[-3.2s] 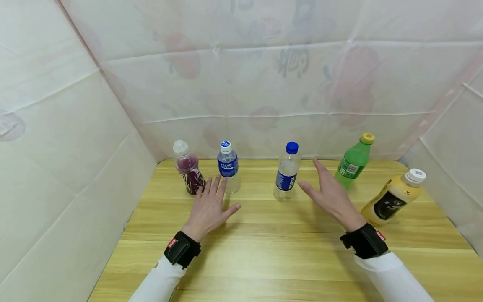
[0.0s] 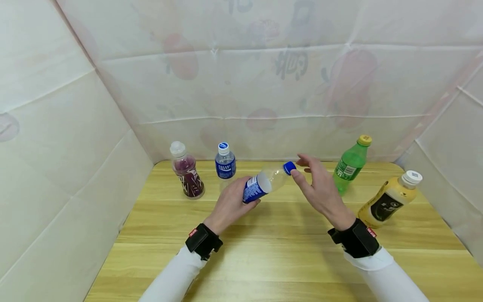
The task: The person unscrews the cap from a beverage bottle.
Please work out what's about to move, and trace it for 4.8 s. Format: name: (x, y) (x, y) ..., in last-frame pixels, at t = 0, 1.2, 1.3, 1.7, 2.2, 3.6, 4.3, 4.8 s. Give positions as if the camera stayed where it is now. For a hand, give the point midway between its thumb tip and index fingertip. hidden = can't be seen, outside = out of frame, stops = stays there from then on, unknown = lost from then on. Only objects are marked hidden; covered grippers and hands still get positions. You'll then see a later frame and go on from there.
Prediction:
left hand: (253, 191) (262, 190) (262, 192) (262, 195) (261, 196) (258, 194) stops
right hand: (293, 164) (280, 172) (281, 173) stops

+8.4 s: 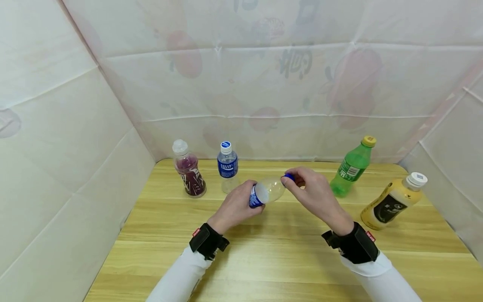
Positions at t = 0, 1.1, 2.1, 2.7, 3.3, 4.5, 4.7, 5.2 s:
clear Pepsi bottle with blue label: (262, 192) (261, 192) (261, 192) (255, 186) (252, 184) (268, 187) (269, 186) (283, 174)
blue bottle cap: (290, 177) (288, 179) (291, 177) (297, 197) (297, 223) stops
left hand: (258, 198) (258, 197) (255, 197) (253, 192) (251, 187) (267, 191) (267, 192) (250, 191)
right hand: (282, 180) (283, 181) (285, 179) (292, 202) (292, 229) (272, 183) (271, 185) (285, 164)

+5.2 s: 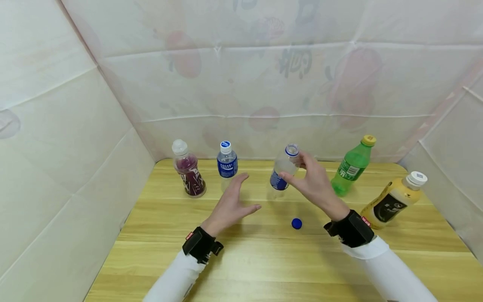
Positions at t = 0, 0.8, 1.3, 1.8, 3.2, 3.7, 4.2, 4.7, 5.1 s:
clear Pepsi bottle with blue label: (283, 174) (286, 167) (287, 167) (289, 163) stops
Pocari Sweat bottle with blue label: (228, 168) (228, 168) (228, 168) (228, 168) (228, 168) (238, 175) (248, 185) (257, 192) (260, 192)
white bottle cap with blue logo: (226, 146) (226, 146) (226, 146) (226, 146) (227, 147) (247, 156) (263, 170) (273, 178) (275, 178)
left hand: (250, 191) (235, 193) (224, 180) (224, 164) (227, 164) (237, 173) (247, 186) (255, 192) (258, 193)
right hand: (284, 164) (286, 156) (288, 155) (301, 157) (308, 169) (309, 168) (293, 174) (277, 174) (273, 179)

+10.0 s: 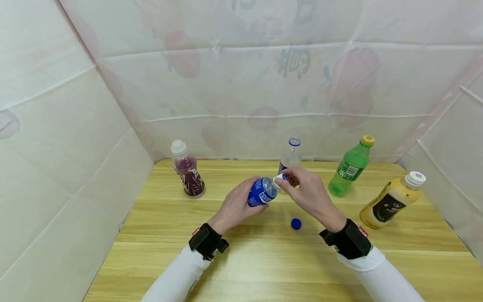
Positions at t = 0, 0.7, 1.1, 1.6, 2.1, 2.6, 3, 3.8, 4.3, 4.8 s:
Pocari Sweat bottle with blue label: (261, 192) (261, 192) (261, 192) (260, 192) (258, 193) (250, 187) (247, 186) (245, 184) (245, 184) (244, 180)
white bottle cap with blue logo: (281, 178) (282, 179) (282, 178) (282, 178) (285, 177) (286, 189) (283, 201) (279, 221) stops
left hand: (261, 194) (261, 193) (261, 193) (260, 193) (258, 194) (251, 188) (247, 186) (245, 184) (245, 184) (244, 180)
right hand: (277, 180) (276, 180) (275, 179) (274, 179) (277, 179) (280, 191) (277, 205) (274, 225) stops

